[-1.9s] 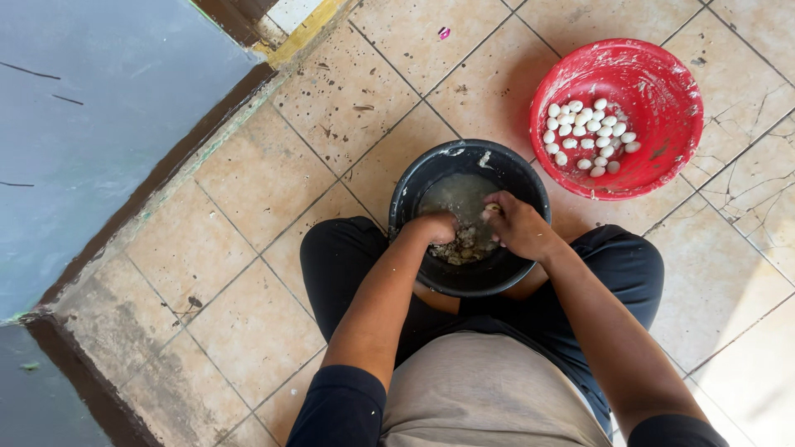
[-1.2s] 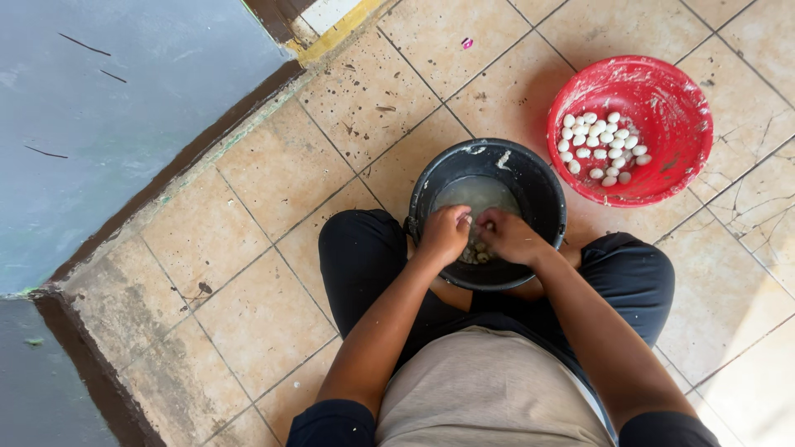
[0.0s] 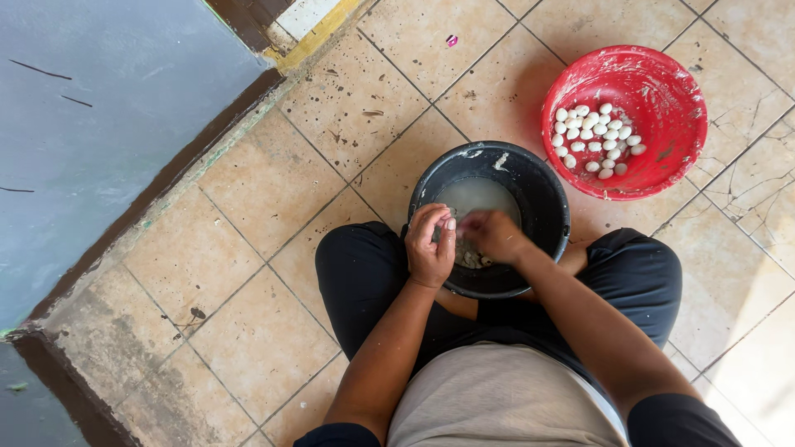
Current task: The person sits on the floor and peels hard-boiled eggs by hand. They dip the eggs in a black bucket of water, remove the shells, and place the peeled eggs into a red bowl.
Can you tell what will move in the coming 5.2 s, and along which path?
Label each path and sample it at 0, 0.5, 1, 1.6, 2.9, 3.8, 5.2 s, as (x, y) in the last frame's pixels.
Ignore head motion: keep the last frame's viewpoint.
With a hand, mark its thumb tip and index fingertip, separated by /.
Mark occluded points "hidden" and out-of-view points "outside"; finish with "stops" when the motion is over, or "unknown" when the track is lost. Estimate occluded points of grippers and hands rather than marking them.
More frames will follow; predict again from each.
left hand: (452, 218)/(448, 210) (452, 218)/(448, 211) (456, 219)/(454, 207) (486, 231)/(487, 216) (488, 235)/(491, 214) (490, 236)/(497, 215) (487, 225)/(489, 210)
right hand: (459, 239)/(459, 237) (454, 270)/(449, 268) (452, 264)/(445, 258) (493, 226)/(495, 219) (496, 223)/(500, 215) (502, 218)/(503, 214) (505, 220)/(504, 214)

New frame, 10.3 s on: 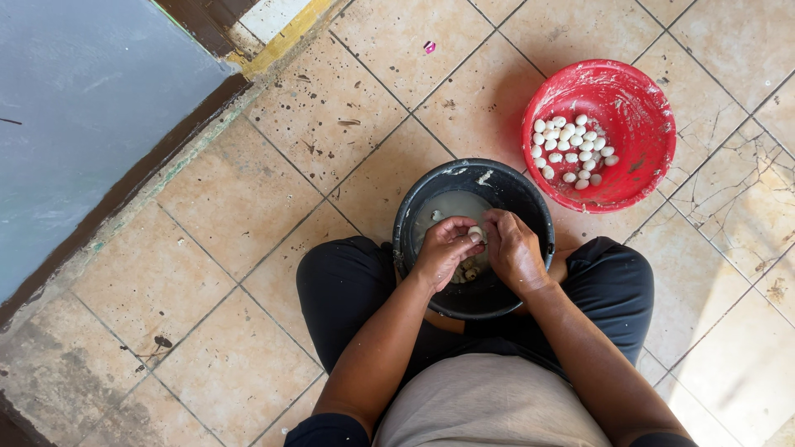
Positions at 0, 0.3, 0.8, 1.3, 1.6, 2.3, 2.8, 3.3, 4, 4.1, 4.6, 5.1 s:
small quail egg: (475, 232) (473, 229) (473, 233) (470, 229) (470, 230) (472, 227) (471, 230) (471, 226) (477, 236) (471, 238) (480, 236) (523, 234)
left hand: (476, 234)/(478, 225) (471, 232)/(472, 221) (469, 234)/(476, 222) (469, 230)/(473, 221) (469, 230)/(474, 222) (472, 235)/(472, 221) (474, 241)/(473, 229) (470, 230)/(477, 214) (477, 244)/(477, 228) (469, 242)/(473, 224) (465, 242)/(467, 223) (509, 241)/(512, 213)
right hand: (488, 225)/(489, 216) (495, 229)/(492, 222) (488, 230)/(490, 225) (481, 239)/(482, 232) (480, 242)/(483, 233) (483, 234)/(483, 225) (481, 230)/(485, 222) (489, 233)/(490, 229) (486, 235)/(486, 230) (489, 231)/(488, 226) (486, 244)/(489, 236) (518, 217)/(507, 209)

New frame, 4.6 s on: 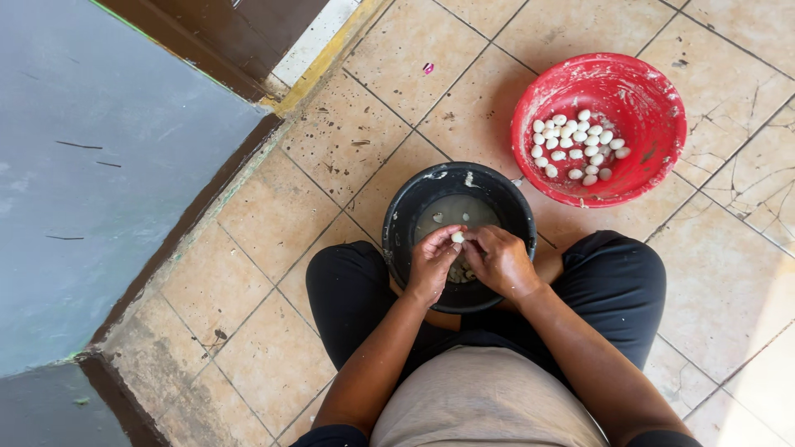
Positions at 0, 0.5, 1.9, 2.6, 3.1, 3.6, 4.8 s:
small quail egg: (457, 237) (503, 234) (543, 189) stops
left hand: (459, 245)/(461, 227) (492, 242)/(490, 214) (425, 237)/(426, 227) (441, 249)/(441, 233) (437, 244)/(445, 229) (441, 248)/(445, 235) (430, 247)/(433, 236)
right hand: (468, 245)/(469, 237) (507, 218)/(497, 211) (432, 287)/(435, 283) (450, 242)/(449, 236) (460, 241)/(461, 236) (458, 242)/(456, 235) (477, 225)/(474, 219)

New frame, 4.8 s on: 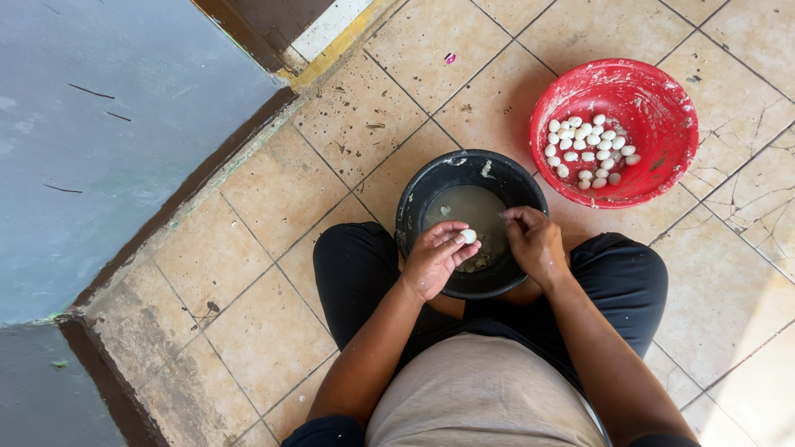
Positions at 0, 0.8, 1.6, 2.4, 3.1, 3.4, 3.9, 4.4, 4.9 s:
small quail egg: (468, 236) (473, 233) (476, 237) (475, 240) (472, 238) (471, 239) (474, 242) (591, 202) (590, 171)
left hand: (461, 238)/(464, 228) (466, 237)/(468, 225) (473, 245)/(471, 233) (481, 249)/(483, 229) (469, 242)/(477, 227) (469, 242)/(472, 230) (470, 248)/(477, 224) (464, 219)/(460, 199) (491, 284)/(496, 284)
right hand: (509, 220)/(506, 214) (487, 234)/(487, 230) (486, 234)/(487, 231) (487, 236)/(489, 229) (513, 216)/(511, 214) (494, 237)/(496, 225) (511, 224)/(509, 215) (597, 193)/(595, 195) (606, 199)/(609, 192)

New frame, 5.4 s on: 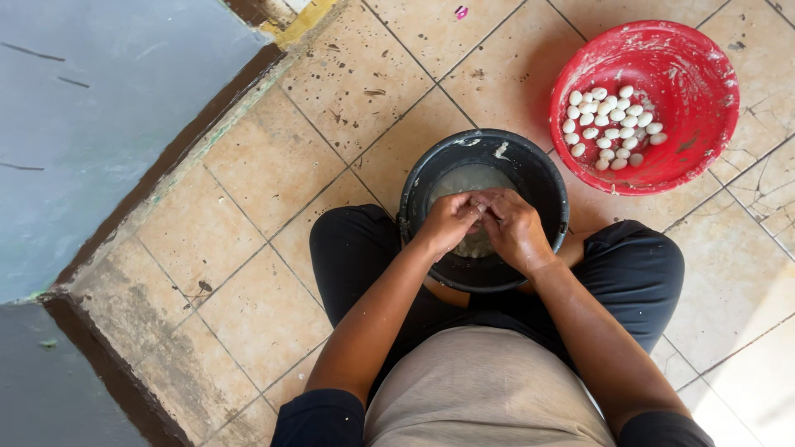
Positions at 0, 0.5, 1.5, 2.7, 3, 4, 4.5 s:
left hand: (481, 207)/(488, 200) (476, 218)/(478, 207) (474, 229)/(474, 213) (474, 210)/(482, 199) (476, 209)/(483, 199) (477, 207)/(488, 195) (477, 203)/(490, 193)
right hand: (480, 215)/(477, 196) (482, 226)/(477, 211) (474, 228)/(480, 223) (480, 214)/(476, 203) (480, 211)/(478, 203) (496, 201)/(495, 197) (517, 197)/(515, 196)

